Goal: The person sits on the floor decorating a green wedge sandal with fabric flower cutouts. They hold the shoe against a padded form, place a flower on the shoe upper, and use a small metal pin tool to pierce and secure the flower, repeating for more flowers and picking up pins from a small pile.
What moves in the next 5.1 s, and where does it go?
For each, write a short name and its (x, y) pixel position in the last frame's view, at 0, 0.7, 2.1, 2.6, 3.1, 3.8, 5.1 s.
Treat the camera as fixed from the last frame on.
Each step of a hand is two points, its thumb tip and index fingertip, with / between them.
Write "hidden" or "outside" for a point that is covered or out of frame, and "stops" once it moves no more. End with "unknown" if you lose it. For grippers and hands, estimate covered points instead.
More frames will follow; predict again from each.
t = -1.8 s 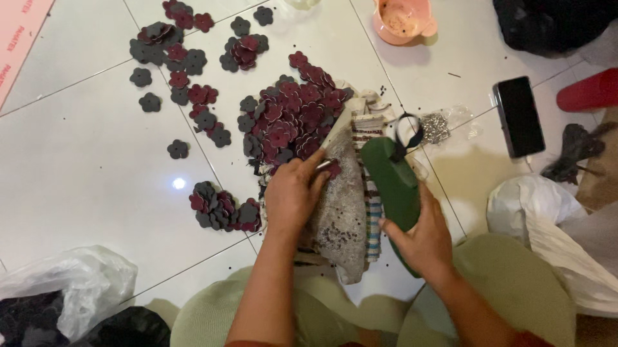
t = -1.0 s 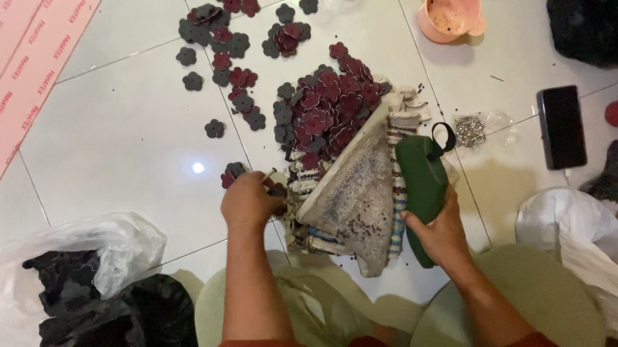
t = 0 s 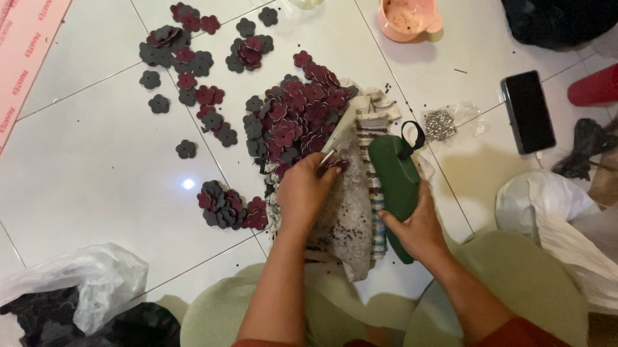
green shoe last with black loop: (396, 187) (386, 190) (399, 180) (374, 187) (397, 177) (373, 183) (396, 186)
thin metal punch tool: (327, 156) (298, 155) hidden hidden hidden hidden hidden
maroon flower cutout: (339, 165) (326, 171) hidden hidden hidden hidden (288, 151)
left hand: (337, 168)/(327, 159) (311, 160)/(307, 151) (333, 176)/(337, 161) (338, 175)/(339, 165) (338, 174)/(338, 162) (337, 174)/(338, 162) (301, 150)/(297, 140)
right hand: (383, 214)/(419, 177) (373, 217)/(417, 182) (392, 219)/(426, 173) (372, 231)/(402, 176) (374, 238)/(394, 188) (374, 229)/(404, 177) (380, 212)/(416, 178)

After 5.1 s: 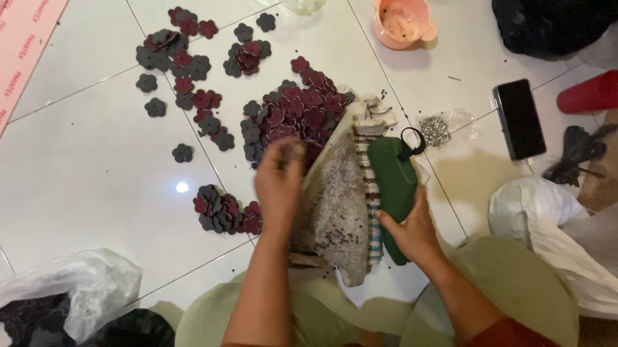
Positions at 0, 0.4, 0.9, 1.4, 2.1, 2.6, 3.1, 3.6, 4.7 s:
green shoe last with black loop: (394, 188) (397, 183) (397, 180) (395, 182) (390, 184) (387, 185) (384, 183) (380, 182) (377, 182)
thin metal punch tool: hidden (222, 176) (194, 181) (191, 191) (268, 182) (300, 189) (312, 199) (309, 202) (328, 167)
maroon flower cutout: (288, 150) (277, 129) stops
dark grey and maroon flower cutout: hidden hidden hidden hidden (293, 201) (320, 206) (316, 206) (317, 205) hidden
left hand: (300, 152)/(296, 142) (236, 192)/(221, 179) (210, 196)/(191, 185) (192, 206)/(192, 205) (279, 201)/(282, 184) (307, 211)/(306, 189) (307, 220)/(308, 204) (308, 217)/(306, 205) (328, 174)/(323, 166)
right hand: (378, 214)/(414, 181) (381, 207)/(417, 173) (379, 207)/(415, 171) (379, 207)/(415, 175) (373, 210)/(412, 175) (372, 211)/(407, 174) (369, 209)/(407, 174) (366, 210)/(407, 177) (362, 210)/(403, 176)

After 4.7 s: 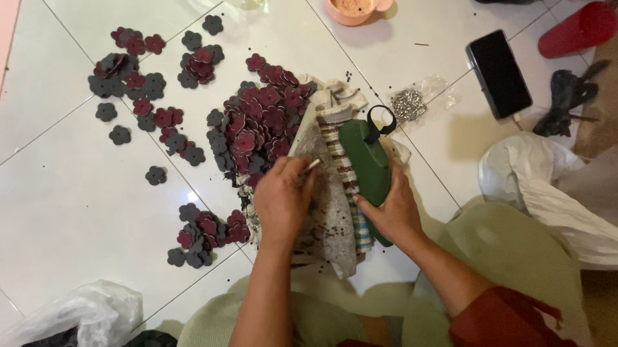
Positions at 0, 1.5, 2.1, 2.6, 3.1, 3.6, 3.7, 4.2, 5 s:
green shoe last with black loop: (368, 169) (370, 167) (378, 159) (396, 165) (521, 139) (385, 151) (505, 131) (403, 151) (361, 182)
thin metal punch tool: (312, 165) (289, 155) (310, 161) hidden hidden hidden hidden hidden (293, 146)
left hand: (314, 172)/(307, 165) (296, 162)/(295, 153) (309, 170)/(313, 161) (319, 167)/(320, 154) (322, 167)/(322, 150) (323, 166)/(324, 150) (321, 169)/(322, 151) (322, 168)/(323, 152) (295, 154)/(297, 144)
right hand: (358, 200)/(393, 158) (359, 198)/(397, 156) (372, 194)/(398, 146) (362, 224)/(372, 159) (422, 245)/(453, 154) (387, 217)/(408, 143) (400, 235)/(424, 157) (398, 229)/(417, 158) (369, 225)/(383, 164)

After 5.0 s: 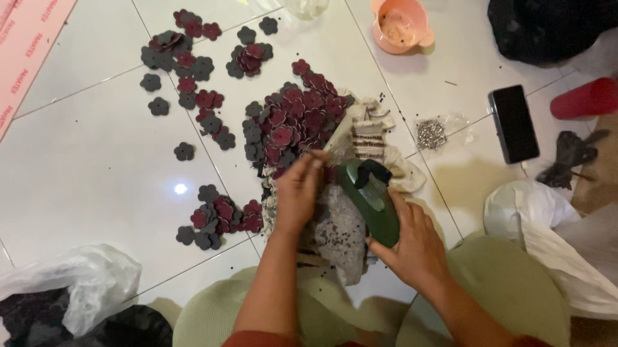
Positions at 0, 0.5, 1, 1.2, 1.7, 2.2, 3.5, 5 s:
green shoe last with black loop: (371, 201) (391, 196) (384, 197) (383, 197) (384, 198) (389, 193) (379, 201) (391, 195)
thin metal punch tool: (315, 154) (326, 172) (316, 158) (316, 158) (318, 160) (334, 171) (323, 163) (311, 204)
left hand: (315, 162)/(318, 154) (331, 175)/(326, 165) (316, 167)/(320, 158) (318, 167)/(321, 159) (320, 167)/(324, 161) (331, 179)/(331, 165) (325, 170)/(329, 163) (304, 221)/(313, 202)
right hand: (372, 244)/(396, 188) (382, 227)/(416, 185) (375, 227)/(410, 186) (374, 227)/(410, 186) (374, 228)/(410, 188) (382, 226)/(414, 183) (379, 245)/(410, 191) (382, 225)/(416, 181)

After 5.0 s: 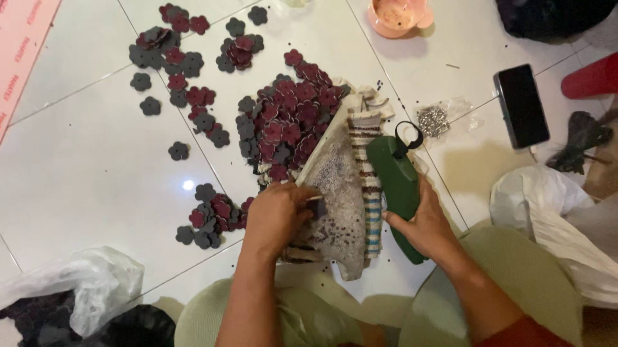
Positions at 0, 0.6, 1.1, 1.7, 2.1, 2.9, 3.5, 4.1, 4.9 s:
green shoe last with black loop: (396, 185) (394, 185) (393, 185) (392, 183) (390, 184) (390, 185) (390, 185) (456, 166) (540, 239)
thin metal punch tool: (314, 198) (316, 197) (319, 199) (327, 151) (310, 171) (308, 158) (319, 161) hidden hidden
dark grey and maroon flower cutout: (313, 206) (313, 207) (314, 206) (321, 186) (326, 171) stops
left hand: (307, 214)/(315, 196) (310, 220)/(312, 200) (316, 213)/(319, 199) (322, 159)/(327, 146) (313, 181)/(309, 172) (312, 163)/(313, 157) (320, 170)/(322, 162) (334, 172)/(331, 159) (338, 174)/(336, 158)
right hand: (387, 216)/(421, 170) (384, 216)/(420, 172) (382, 215)/(421, 173) (381, 215)/(421, 174) (378, 215)/(417, 172) (378, 216)/(416, 172) (378, 216)/(417, 174) (425, 239)/(448, 192) (432, 261)/(483, 166)

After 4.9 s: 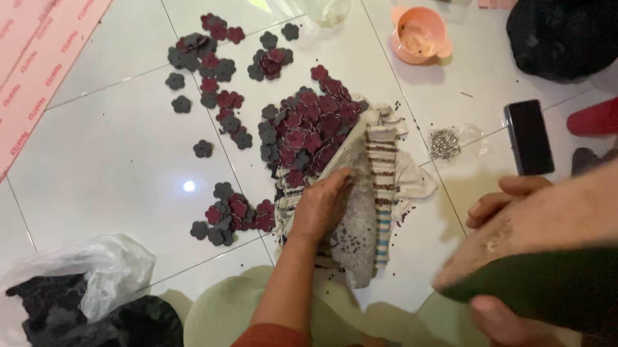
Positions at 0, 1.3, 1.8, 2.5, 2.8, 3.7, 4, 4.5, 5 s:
green shoe last with black loop: (546, 260) (383, 186) (376, 213) (401, 199) (405, 196) (400, 194) (397, 195) (392, 196) (389, 198)
thin metal punch tool: hidden hidden (335, 167) (323, 170) (254, 178) (245, 205) (304, 200) (310, 203) (335, 185)
dark grey and maroon flower cutout: (338, 184) (338, 184) (338, 184) (336, 169) hidden hidden hidden hidden hidden
maroon flower cutout: hidden hidden hidden hidden hidden (259, 214) (320, 209) (321, 201) (335, 176)
left hand: (348, 187)/(347, 172) (348, 186)/(346, 175) (332, 175)/(335, 168) (324, 171)/(321, 161) (265, 180)/(255, 178) (249, 207)/(247, 207) (304, 209)/(302, 196) (312, 210)/(312, 199) (321, 185)/(326, 177)
right hand: (440, 274)/(493, 188) (380, 232)/(411, 181) (378, 253)/(406, 206) (388, 223)/(427, 190) (390, 222)/(424, 188) (383, 218)/(428, 187) (382, 219)/(424, 187) (376, 221)/(422, 190) (373, 221)/(419, 192)

